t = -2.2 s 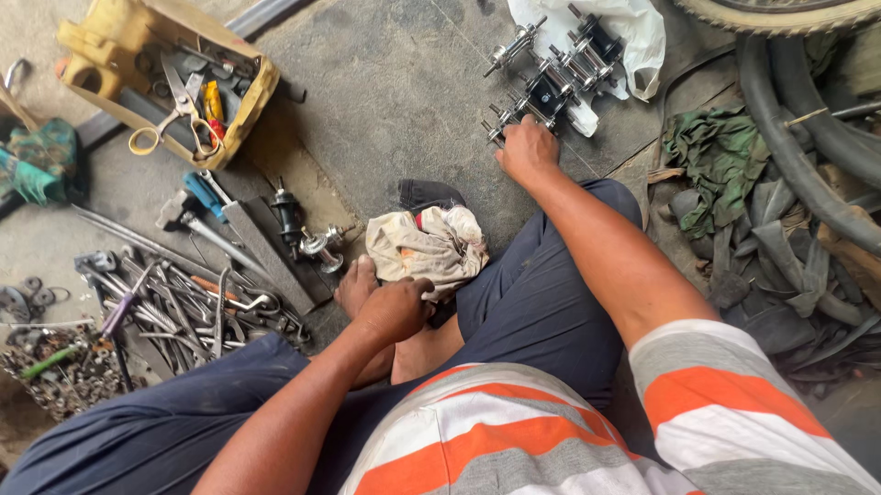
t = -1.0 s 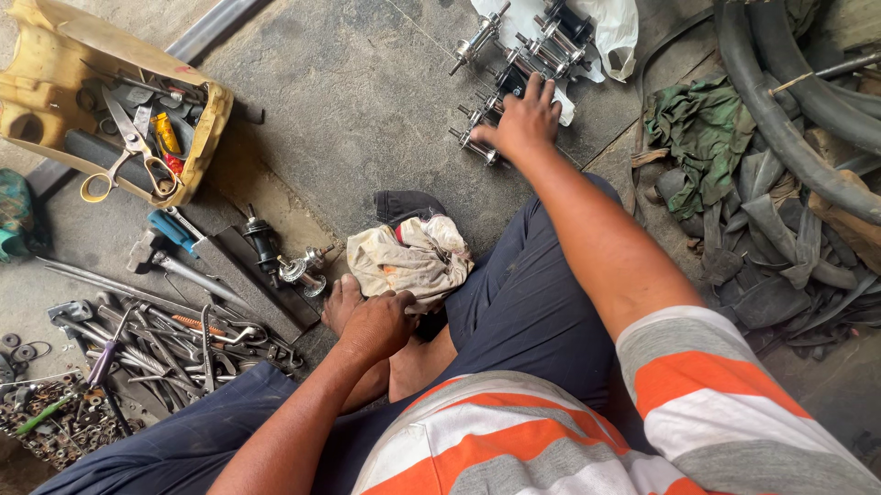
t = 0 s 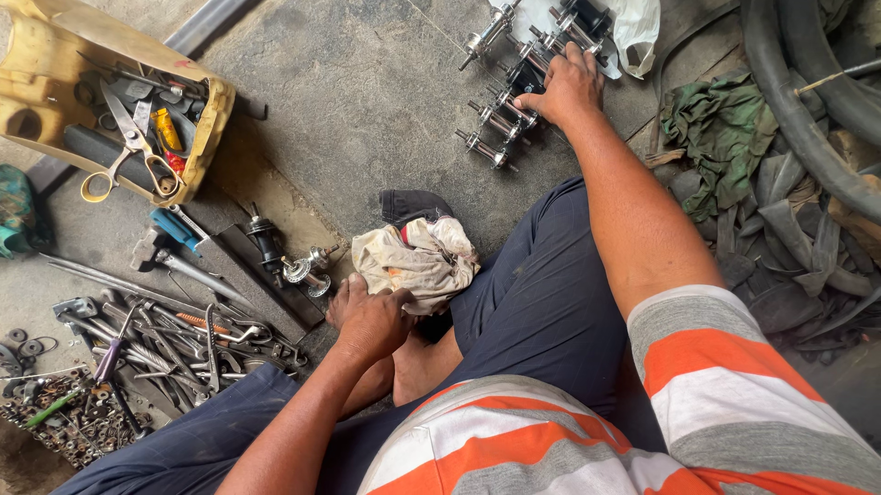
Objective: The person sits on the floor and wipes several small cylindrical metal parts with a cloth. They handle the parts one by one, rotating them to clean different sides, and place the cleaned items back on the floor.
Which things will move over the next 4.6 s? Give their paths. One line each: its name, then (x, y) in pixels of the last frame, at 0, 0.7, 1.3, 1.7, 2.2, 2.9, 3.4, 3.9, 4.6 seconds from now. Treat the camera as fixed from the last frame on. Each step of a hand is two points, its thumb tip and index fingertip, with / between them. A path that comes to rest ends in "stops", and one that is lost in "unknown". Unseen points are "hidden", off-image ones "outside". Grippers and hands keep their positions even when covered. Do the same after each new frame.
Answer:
cream rag with red trim and dark panel: (414, 254) (414, 254) (414, 254) (414, 254) (414, 254) (414, 254) (418, 250) (427, 235) (404, 282)
black bicycle hub with axle: (267, 243) (267, 243) (267, 243) (267, 243) (278, 217) (250, 221) (299, 191) (372, 314) (374, 319)
silver bicycle hub with axle: (489, 34) (489, 34) (492, 4) outside hidden hidden (576, 20) stops
left hand: (410, 316)/(407, 298) (320, 262)/(306, 258) (309, 259)/(285, 249) (308, 255)/(283, 247) (290, 225)/(270, 220) (253, 227)/(244, 233) (306, 197)/(298, 181) (398, 331)/(383, 297) (387, 338)/(378, 302)
right hand: (514, 107)/(549, 87) (526, 52)/(540, 31) (505, 26)/(513, 14) outside unknown

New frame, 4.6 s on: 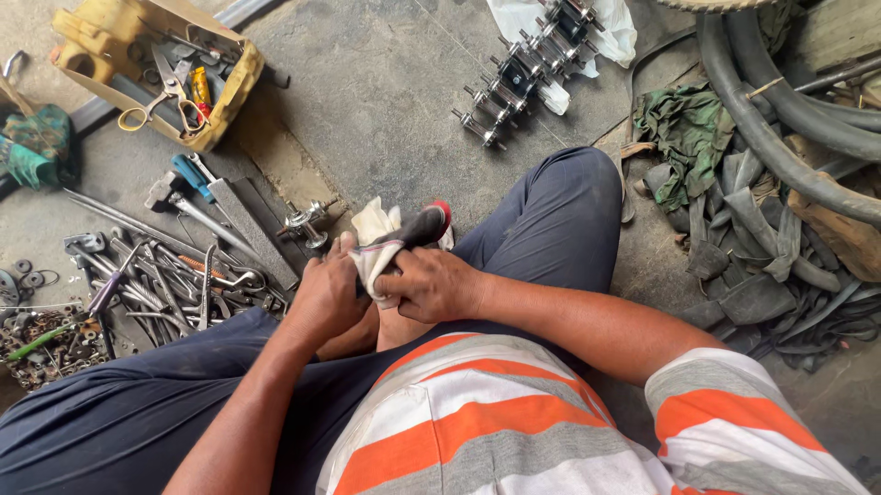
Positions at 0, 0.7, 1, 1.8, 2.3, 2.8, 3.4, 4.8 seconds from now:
cream rag with red trim and dark panel: (390, 241) (379, 274) (380, 279) (369, 276) (409, 270) (416, 260) (389, 264) (407, 253)
black bicycle hub with axle: (358, 279) (364, 273) (357, 268) (364, 259) (368, 253) (370, 258) (382, 259) (378, 271)
left hand: (368, 293)/(364, 257) (371, 285)/(360, 229) (371, 270)/(348, 214) (393, 291)/(379, 267) (367, 262)/(360, 216) (365, 273)/(363, 233) (396, 283)/(380, 238) (398, 297)/(393, 232)
right hand: (403, 305)/(383, 292) (398, 297)/(385, 285) (399, 272)/(377, 261) (411, 287)/(397, 282) (416, 238)/(391, 219) (426, 237)/(400, 228) (421, 288)/(402, 278) (416, 296)/(408, 287)

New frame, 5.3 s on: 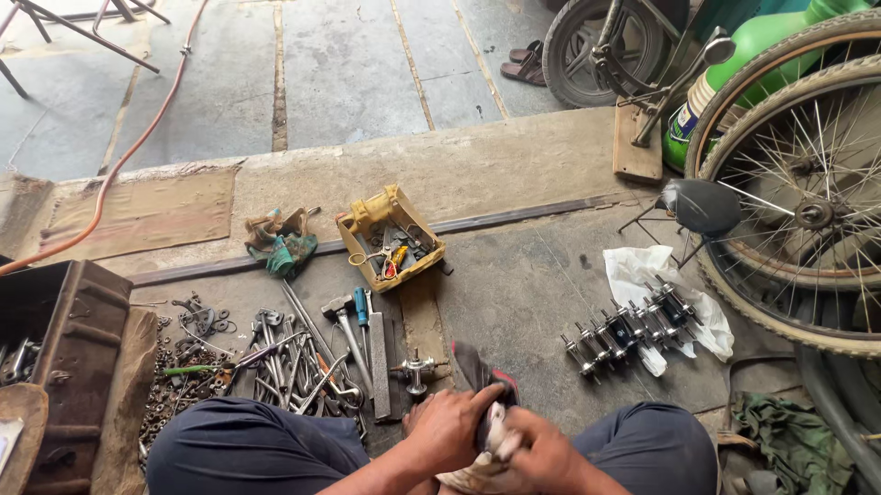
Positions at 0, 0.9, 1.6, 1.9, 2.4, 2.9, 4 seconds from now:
cream rag with red trim and dark panel: (490, 419) (486, 432) (523, 424) (496, 401) (489, 411) (537, 340) (492, 340)
black bicycle hub with axle: (485, 424) (471, 433) (474, 415) (475, 407) (477, 394) (457, 306) (468, 326)
left hand: (482, 444)/(499, 391) (479, 460)/(491, 391) (494, 469)/(516, 399) (480, 398)/(496, 366) (480, 403)/(492, 353) (448, 315)/(444, 265) (468, 328)/(474, 320)
right hand: (504, 447)/(499, 438) (497, 473)/(491, 457) (494, 435)/(487, 420) (499, 398)/(492, 386) (502, 425)/(488, 409) (580, 311)/(566, 305) (496, 366)/(499, 339)

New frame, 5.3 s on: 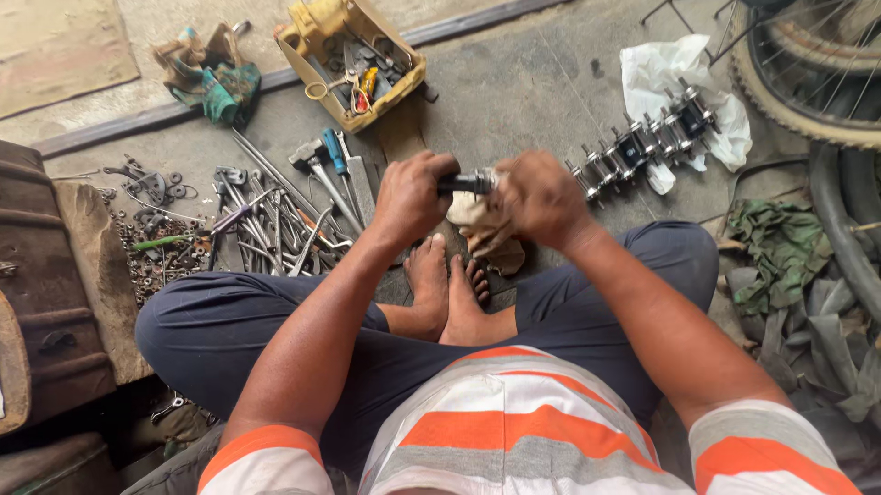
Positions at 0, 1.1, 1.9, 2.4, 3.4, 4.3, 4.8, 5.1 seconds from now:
cream rag with red trim and dark panel: (482, 223) (507, 163) (519, 212) (512, 194) (585, 151) (504, 246) (527, 184) (478, 156)
black bicycle hub with axle: (461, 183) (420, 149) (431, 166) (456, 201) (438, 175) (480, 213) (457, 179) (480, 195)
left hand: (443, 189)/(449, 173) (432, 171)/(422, 163) (441, 179)/(425, 151) (445, 216)/(453, 195) (435, 189)/(431, 173) (465, 205)/(472, 201) (471, 210)/(469, 186) (492, 233)/(492, 217)
right hand: (512, 179)/(509, 165) (610, 138)/(585, 129) (559, 186)/(546, 166) (500, 220)/(512, 186) (634, 159)/(626, 147) (513, 220)/(510, 223) (571, 173)/(560, 155) (492, 216)/(500, 165)

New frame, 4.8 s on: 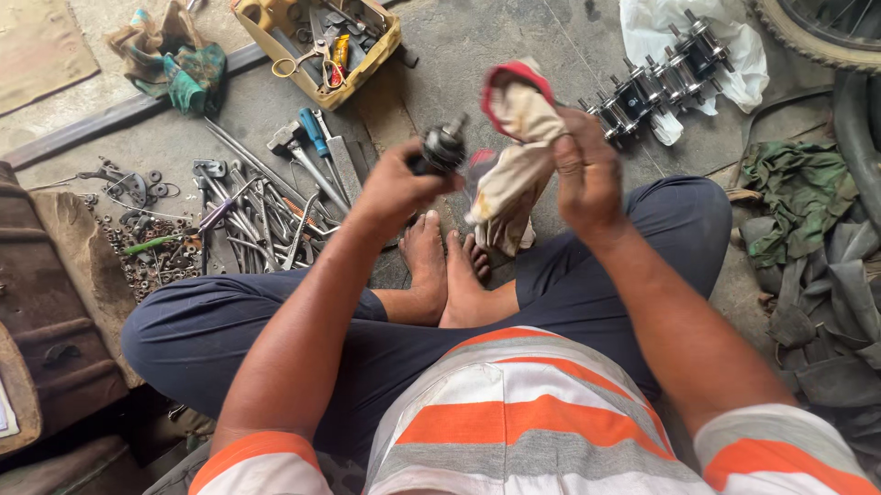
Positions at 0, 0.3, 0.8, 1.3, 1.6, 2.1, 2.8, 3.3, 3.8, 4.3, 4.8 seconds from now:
cream rag with red trim and dark panel: (513, 154) (453, 129) (463, 146) (486, 193) (484, 202) (486, 153) (495, 243) (464, 237) (504, 249) (509, 176) (484, 239)
black bicycle hub with axle: (438, 153) (463, 169) (466, 168) (466, 168) (466, 161) (452, 177) (465, 198) (462, 202) (470, 176) (478, 149) (479, 203)
left hand: (456, 186)/(452, 160) (478, 210)/(478, 192) (481, 208)/(477, 195) (456, 187)/(457, 165) (440, 171)/(445, 165) (441, 195)/(444, 174) (451, 189)/(455, 187) (459, 215)/(459, 195) (457, 194)/(465, 193) (489, 196)/(474, 147) (471, 212)/(472, 173)
right hand: (560, 138)/(548, 117) (473, 196)/(479, 137) (474, 191)/(486, 147) (497, 166)/(500, 156) (503, 168)/(502, 158) (506, 193)/(501, 171) (501, 185)/(502, 190) (503, 217)/(514, 210) (522, 211)/(510, 219) (530, 162)/(506, 158) (500, 184)/(485, 196)

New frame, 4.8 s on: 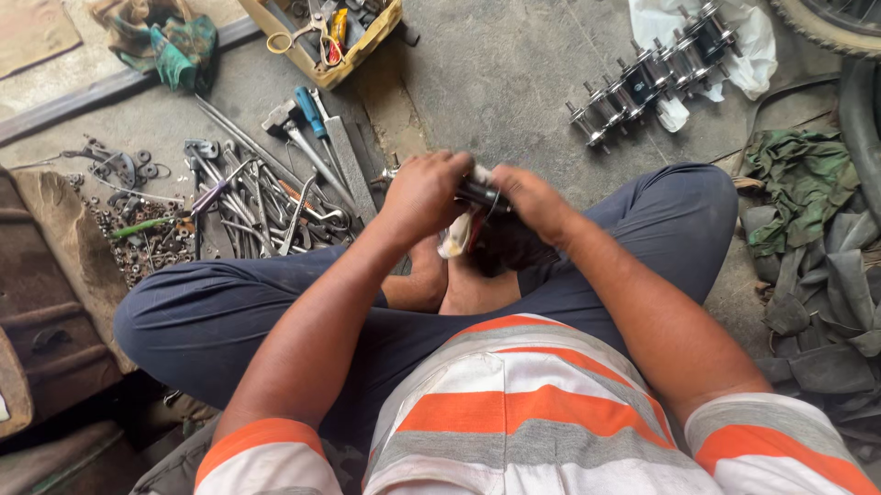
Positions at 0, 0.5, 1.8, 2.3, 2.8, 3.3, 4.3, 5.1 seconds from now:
cream rag with red trim and dark panel: (482, 231) (507, 152) (515, 177) (514, 211) (509, 155) (509, 159) (512, 149) (491, 197)
black bicycle hub with axle: (478, 194) (450, 178) (462, 190) (486, 201) (425, 121) (438, 130) (469, 206) hidden
left hand: (469, 203)/(470, 163) (442, 198)/(441, 175) (463, 221)/(452, 197) (467, 216)/(468, 201) (440, 147)/(425, 148) (450, 157)/(435, 154) (470, 215)/(472, 197) (451, 243)/(444, 229)
right hand: (498, 175)/(483, 187) (523, 194)/(514, 171) (506, 201)/(501, 168) (504, 210)/(501, 196) (583, 102)/(590, 119) (529, 193)/(535, 190) (480, 195)/(484, 177) (467, 217)/(470, 204)

